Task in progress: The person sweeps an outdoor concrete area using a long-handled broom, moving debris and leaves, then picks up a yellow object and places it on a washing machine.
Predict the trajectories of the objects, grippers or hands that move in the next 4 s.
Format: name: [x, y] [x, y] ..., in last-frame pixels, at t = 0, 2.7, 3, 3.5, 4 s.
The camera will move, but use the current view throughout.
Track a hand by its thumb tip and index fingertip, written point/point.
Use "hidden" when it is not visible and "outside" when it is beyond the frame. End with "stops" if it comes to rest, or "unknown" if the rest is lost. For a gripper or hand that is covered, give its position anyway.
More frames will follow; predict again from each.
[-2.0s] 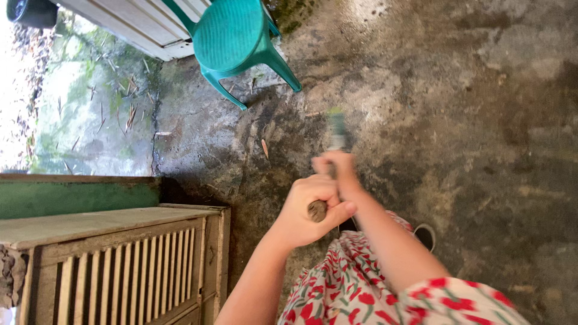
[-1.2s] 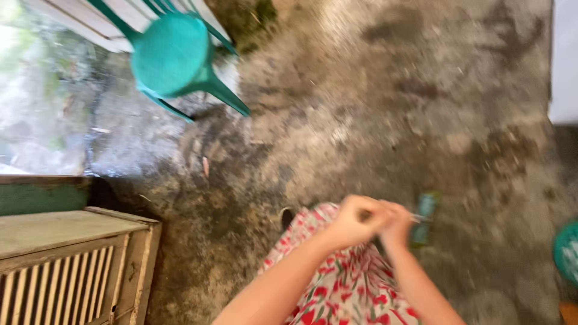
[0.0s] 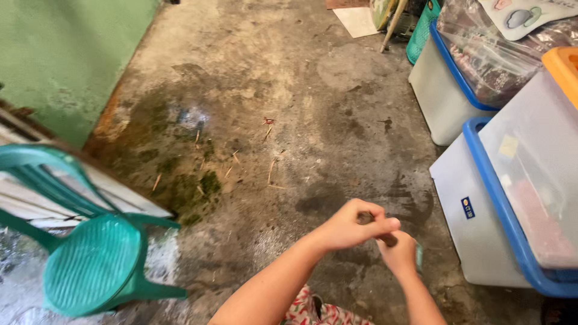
long-handled broom with teal head and green bristles: [390, 240] [269, 109] [219, 124] [238, 67] [236, 59]
left hand: [394, 223]/[378, 236] [263, 101]/[262, 104] [240, 100]/[236, 102] [252, 48]/[250, 57] [235, 50]/[236, 53]
right hand: [378, 235]/[383, 236] [273, 133]/[268, 134] [221, 142]/[224, 141] [242, 95]/[247, 96] [246, 80]/[243, 81]

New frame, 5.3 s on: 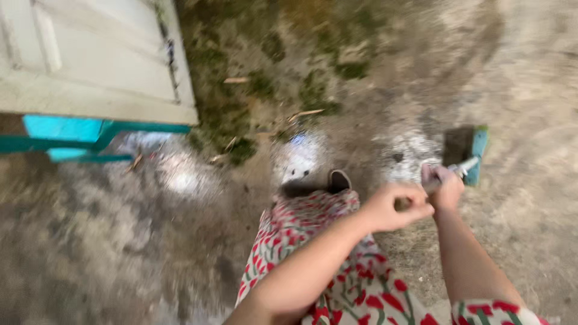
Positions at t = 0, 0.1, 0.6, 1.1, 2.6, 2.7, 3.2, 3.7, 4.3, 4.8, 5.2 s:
long-handled broom with teal head and green bristles: [449, 176] [409, 150] [213, 147] [273, 23] [165, 42] [152, 75] [238, 87] [190, 166] [78, 282] [217, 199] [75, 234]
left hand: [427, 213]/[402, 213] [390, 191]/[369, 196] [277, 171]/[265, 174] [212, 50]/[197, 74] [99, 16]/[111, 31] [85, 30]/[105, 48] [200, 123]/[218, 126] [171, 199]/[164, 209] outside [162, 248]/[173, 238] [3, 285]/[10, 286]
right hand: [413, 167]/[406, 171] [378, 153]/[372, 154] [241, 156]/[241, 149] [262, 56]/[267, 53] [164, 100]/[170, 101] [163, 113]/[165, 116] [240, 111]/[245, 104] [226, 174]/[229, 170] [132, 257]/[132, 251] [243, 190]/[244, 187] [109, 214]/[117, 217]

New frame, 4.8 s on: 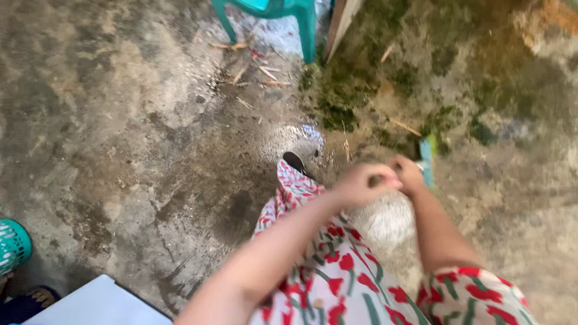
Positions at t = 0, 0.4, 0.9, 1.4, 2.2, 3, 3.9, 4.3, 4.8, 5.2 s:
long-handled broom with teal head and green bristles: [411, 169] [275, 94] [110, 30] outside outside outside outside outside outside outside
teal plastic chair: [275, 11] [275, 11] [275, 11] outside outside [351, 35] [350, 69] [349, 85] [334, 85] [334, 85]
left hand: [396, 188]/[397, 183] [251, 103]/[246, 108] [77, 19]/[63, 37] outside outside outside outside outside outside outside
right hand: [390, 167]/[391, 165] [274, 92]/[273, 100] [141, 48]/[147, 36] outside outside [327, 85]/[350, 66] [418, 95]/[411, 74] [436, 91]/[435, 82] [246, 58]/[245, 26] [53, 73]/[45, 35]

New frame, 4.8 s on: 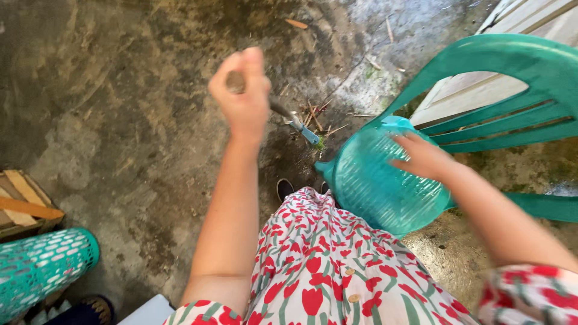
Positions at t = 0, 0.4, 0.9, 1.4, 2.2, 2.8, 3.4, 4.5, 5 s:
long-handled broom with teal head and green bristles: [280, 110] [259, 128] [303, 109] [267, 46] outside outside outside outside outside
left hand: [251, 53]/[256, 78] [268, 108]/[256, 127] [332, 121]/[316, 124] [251, 56]/[246, 62] outside outside outside outside outside
right hand: [394, 167]/[394, 138] [240, 169]/[240, 139] [302, 110]/[309, 113] [270, 61]/[275, 58] [235, 37]/[239, 35] outside outside outside outside

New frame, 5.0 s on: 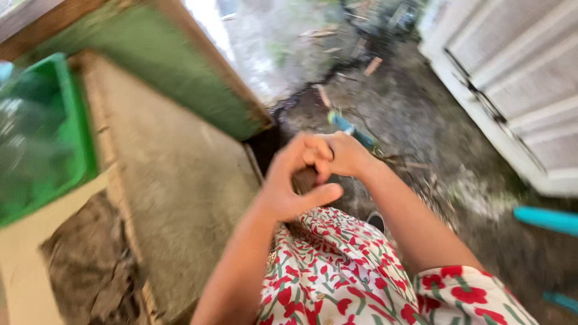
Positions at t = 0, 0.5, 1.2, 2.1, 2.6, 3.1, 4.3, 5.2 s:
long-handled broom with teal head and green bristles: [330, 152] [515, 231] [455, 52] [356, 26] [427, 52] [440, 30] outside outside
left hand: [336, 186]/[321, 173] [510, 227]/[503, 226] [502, 5]/[481, 24] [369, 61]/[365, 54] [428, 11]/[424, 19] outside outside outside
right hand: [315, 160]/[322, 153] [463, 220]/[468, 216] [421, 73]/[429, 59] [342, 30]/[343, 33] [410, 71]/[412, 68] [413, 51]/[408, 51] outside/[390, 6] outside

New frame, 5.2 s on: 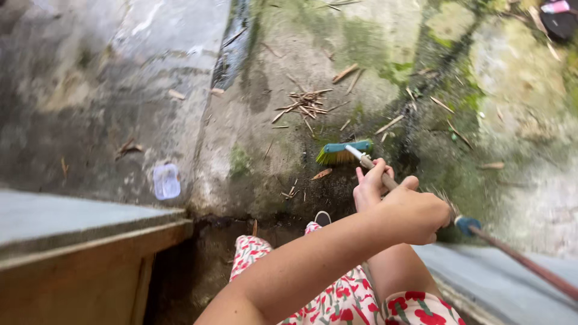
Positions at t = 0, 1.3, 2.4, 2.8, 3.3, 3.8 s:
long-handled broom with teal head and green bristles: [384, 178] [257, 170] [234, 268] [237, 218] outside [284, 195]
left hand: [414, 237]/[417, 234] [273, 187]/[270, 201] [212, 316]/[219, 316] [191, 303]/[205, 295] outside [247, 265]/[254, 259]
right hand: [402, 175]/[386, 173] [273, 184]/[278, 186] [263, 267]/[262, 259] [260, 226]/[255, 222] outside [296, 210]/[291, 206]

